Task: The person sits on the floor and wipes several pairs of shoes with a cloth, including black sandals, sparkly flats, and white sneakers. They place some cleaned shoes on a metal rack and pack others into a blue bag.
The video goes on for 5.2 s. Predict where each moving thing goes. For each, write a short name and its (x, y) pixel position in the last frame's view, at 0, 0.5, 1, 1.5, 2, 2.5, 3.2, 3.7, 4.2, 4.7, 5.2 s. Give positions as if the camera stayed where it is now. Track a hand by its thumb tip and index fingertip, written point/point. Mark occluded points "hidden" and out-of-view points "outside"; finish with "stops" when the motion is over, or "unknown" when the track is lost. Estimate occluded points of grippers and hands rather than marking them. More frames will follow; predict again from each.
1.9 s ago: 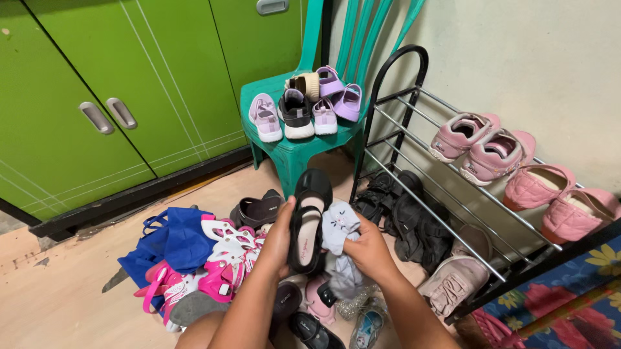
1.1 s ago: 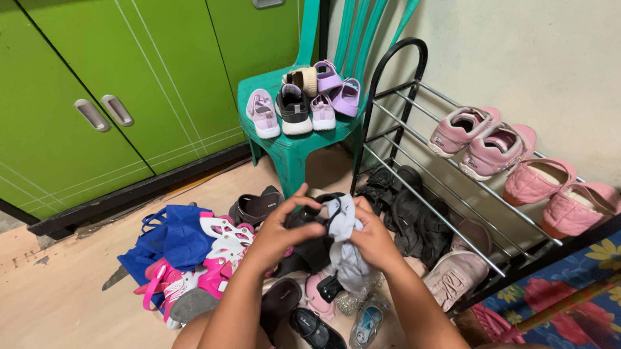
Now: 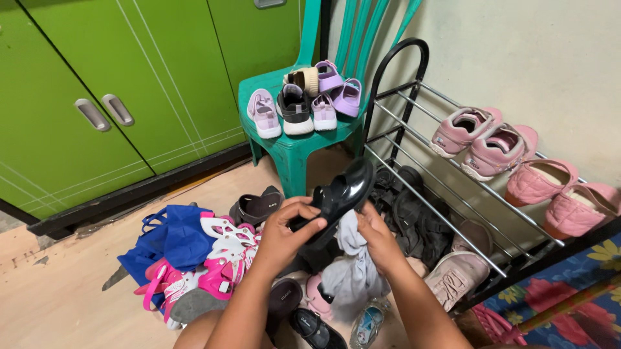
black Mary Jane shoe: (335, 201) (345, 203) (346, 202) (349, 200) (352, 202) (371, 198) (444, 167) (610, 164) (611, 179) (606, 189) (606, 189)
light grey cloth: (353, 264) (349, 259) (339, 275) (348, 266) (342, 268) (349, 262) (414, 235) (441, 225) (446, 239) (441, 251) (396, 256)
left hand: (322, 224)/(313, 223) (323, 224)/(322, 209) (319, 224)/(316, 218) (321, 223)/(318, 217) (325, 228)/(329, 209) (344, 228)/(326, 185) (426, 199)/(403, 176) (608, 189)/(561, 160) (618, 200)/(577, 171) (464, 179)/(451, 161) (330, 274)/(323, 267)
right hand: (357, 216)/(348, 200) (343, 231)/(352, 198) (338, 235)/(353, 193) (340, 232)/(354, 190) (336, 236)/(350, 197) (362, 219)/(357, 203) (456, 199)/(455, 179) (492, 191)/(478, 177) (497, 203)/(486, 189) (489, 199)/(476, 202) (409, 229)/(411, 212)

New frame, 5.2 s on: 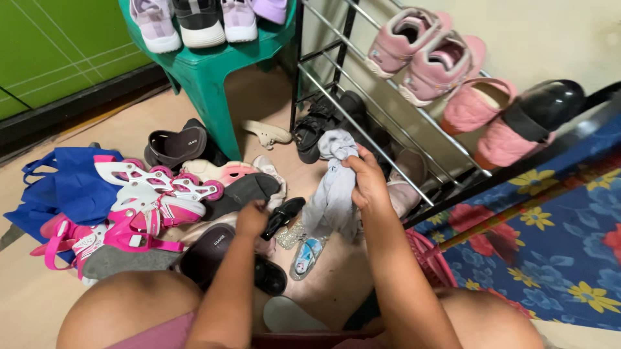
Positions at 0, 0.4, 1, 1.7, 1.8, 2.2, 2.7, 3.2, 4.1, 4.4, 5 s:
black Mary Jane shoe: (283, 217) (284, 216) (300, 162) (285, 186) (283, 184) (291, 181) (250, 168) (196, 125) (229, 155) (227, 146) (241, 159)
light grey cloth: (332, 189) (320, 177) (325, 157) (316, 197) (317, 200) (322, 160) (292, 198) (239, 234) (300, 192) (252, 221) (269, 232)
left hand: (269, 211)/(263, 204) (279, 234)/(266, 209) (298, 189)/(305, 180) (283, 195)/(297, 150) (283, 189)/(292, 153) (281, 173)/(291, 155) (239, 155)/(265, 161) (188, 132)/(212, 127) (219, 133)/(237, 130) (227, 140)/(236, 126) (246, 152)/(244, 134)
right hand: (344, 160)/(349, 142) (332, 161)/(338, 140) (341, 142)/(347, 113) (338, 120)/(341, 122) (329, 123)/(333, 123) (333, 115)/(338, 120) (284, 141)/(282, 110) (242, 177)/(234, 164) (318, 138)/(337, 114) (253, 165)/(249, 140) (265, 168)/(260, 152)

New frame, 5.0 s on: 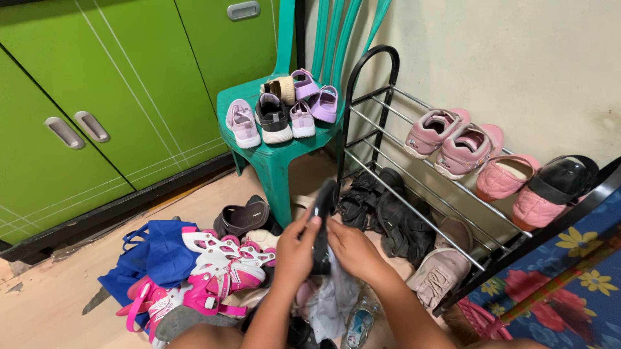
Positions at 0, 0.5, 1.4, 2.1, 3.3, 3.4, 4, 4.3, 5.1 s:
black Mary Jane shoe: (321, 223) (317, 217) (301, 212) (258, 197) (296, 205) (297, 204) (313, 228) (290, 224) (451, 154)
light grey cloth: (333, 291) (319, 281) (349, 267) (327, 280) (318, 305) (311, 308) (335, 305) (327, 298) (382, 294)
left hand: (317, 219)/(313, 205) (301, 213)/(312, 209) (292, 206)/(288, 191) (245, 201)/(253, 193) (287, 218)/(297, 218) (294, 223)/(303, 220) (305, 219)/(313, 217) (287, 210)/(299, 204) (451, 191)/(424, 165)
right hand: (329, 234)/(323, 220) (325, 224)/(321, 211) (359, 201)/(359, 189) (318, 230)/(316, 227) (282, 271)/(274, 243) (283, 267)/(275, 238) (333, 216)/(319, 199) (296, 254)/(308, 234) (405, 196)/(398, 202)

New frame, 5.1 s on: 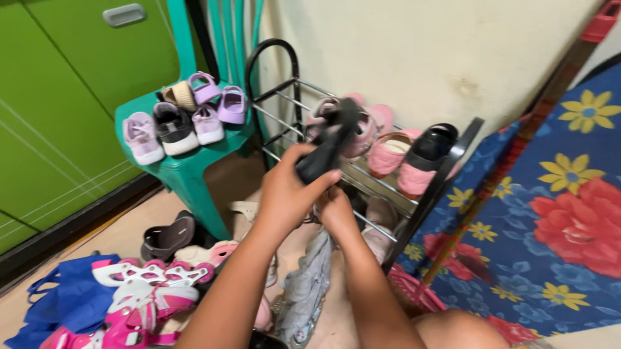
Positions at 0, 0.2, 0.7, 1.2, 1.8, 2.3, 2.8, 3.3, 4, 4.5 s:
black Mary Jane shoe: (330, 142) (391, 119) (413, 115) (407, 127) (398, 133) stops
light grey cloth: (307, 286) (315, 280) (330, 275) (330, 276) (333, 239) (287, 252) (326, 255) (314, 281) (306, 249) (237, 219)
sparkly silver flat with blue insole: (271, 289) (271, 289) (271, 289) (271, 289) (271, 289) (271, 289) (271, 289) (272, 263) (251, 218) (213, 236)
left hand: (334, 177)/(312, 156) (392, 141)/(369, 119) (403, 124)/(402, 102) (399, 122)/(393, 91) (321, 246)/(320, 232) (260, 240)/(258, 221) (278, 315)/(278, 305) (293, 311)/(274, 293) (281, 258)/(280, 243) (266, 246)/(263, 230)
right hand: (315, 187)/(312, 194) (323, 183)/(324, 171) (332, 178)/(332, 167) (338, 180)/(334, 180) (364, 161)/(332, 156) (290, 235)/(297, 208) (320, 220)/(325, 214) (294, 262)/(300, 252) (300, 217)/(309, 205) (241, 236)/(239, 212)

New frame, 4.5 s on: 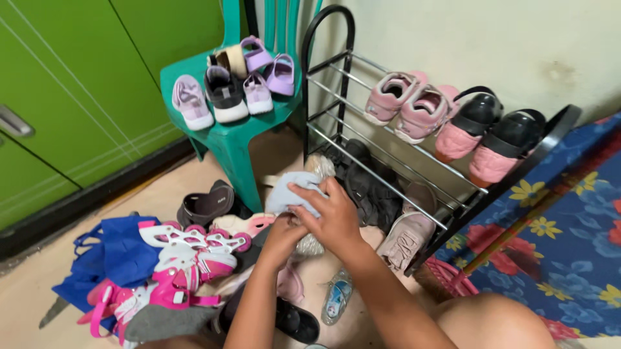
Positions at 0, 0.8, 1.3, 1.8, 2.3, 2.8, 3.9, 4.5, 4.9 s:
light grey cloth: (294, 194) (328, 205) (340, 215) (356, 233) (330, 267) (330, 269) (346, 215) (331, 224) (310, 238)
sparkly silver flat with blue insole: (312, 208) (333, 268) (329, 253) (293, 208) (275, 204) (268, 204) (259, 204) (254, 207) (255, 214)
left hand: (313, 223)/(307, 207) (295, 244)/(323, 241) (287, 228)/(329, 241) (261, 201)/(301, 190) (248, 204)/(285, 188) (242, 206)/(279, 187) (242, 198)/(275, 181) (247, 199)/(277, 185) (250, 205)/(277, 194)
right hand: (297, 211)/(296, 186) (322, 191)/(329, 174) (345, 171)/(340, 159) (351, 191)/(340, 181) (308, 215)/(306, 228) (291, 230)/(302, 238) (372, 167)/(364, 166) (336, 180)/(340, 169) (310, 197)/(309, 172)

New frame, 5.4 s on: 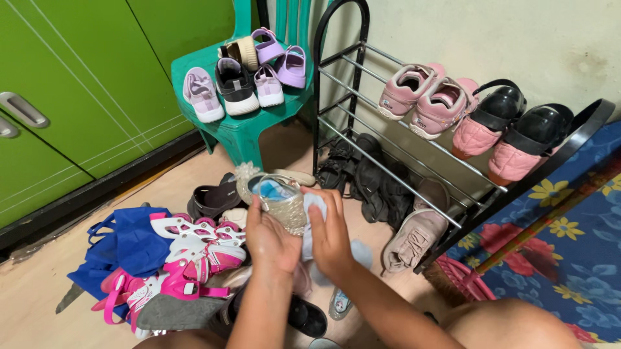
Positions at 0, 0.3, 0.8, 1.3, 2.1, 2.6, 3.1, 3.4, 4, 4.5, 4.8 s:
light grey cloth: (315, 228) (341, 233) (388, 206) (372, 227) (358, 236) (354, 223) (409, 212) (409, 199) (375, 185) (383, 179) (382, 180)
sparkly silver flat with blue insole: (274, 196) (302, 201) (327, 230) (335, 236) (352, 177) (353, 136) (367, 115) (360, 112) (365, 61) (384, 66) (382, 63)
left hand: (254, 194)/(279, 181) (277, 189)/(317, 185) (318, 212)/(336, 200) (328, 220)/(342, 209) (344, 217)/(322, 173) (345, 176)/(331, 152) (359, 143)/(346, 122) (356, 144)/(338, 124) (368, 83)/(342, 66) (376, 85)/(358, 63) (375, 80)/(351, 60)
right hand: (315, 206)/(308, 192) (386, 163)/(380, 147) (425, 148)/(395, 143) (383, 160)/(371, 164) (385, 159)/(376, 149) (368, 164)/(356, 164) (378, 157)/(391, 139) (389, 167)/(408, 132) (362, 150)/(385, 103) stops

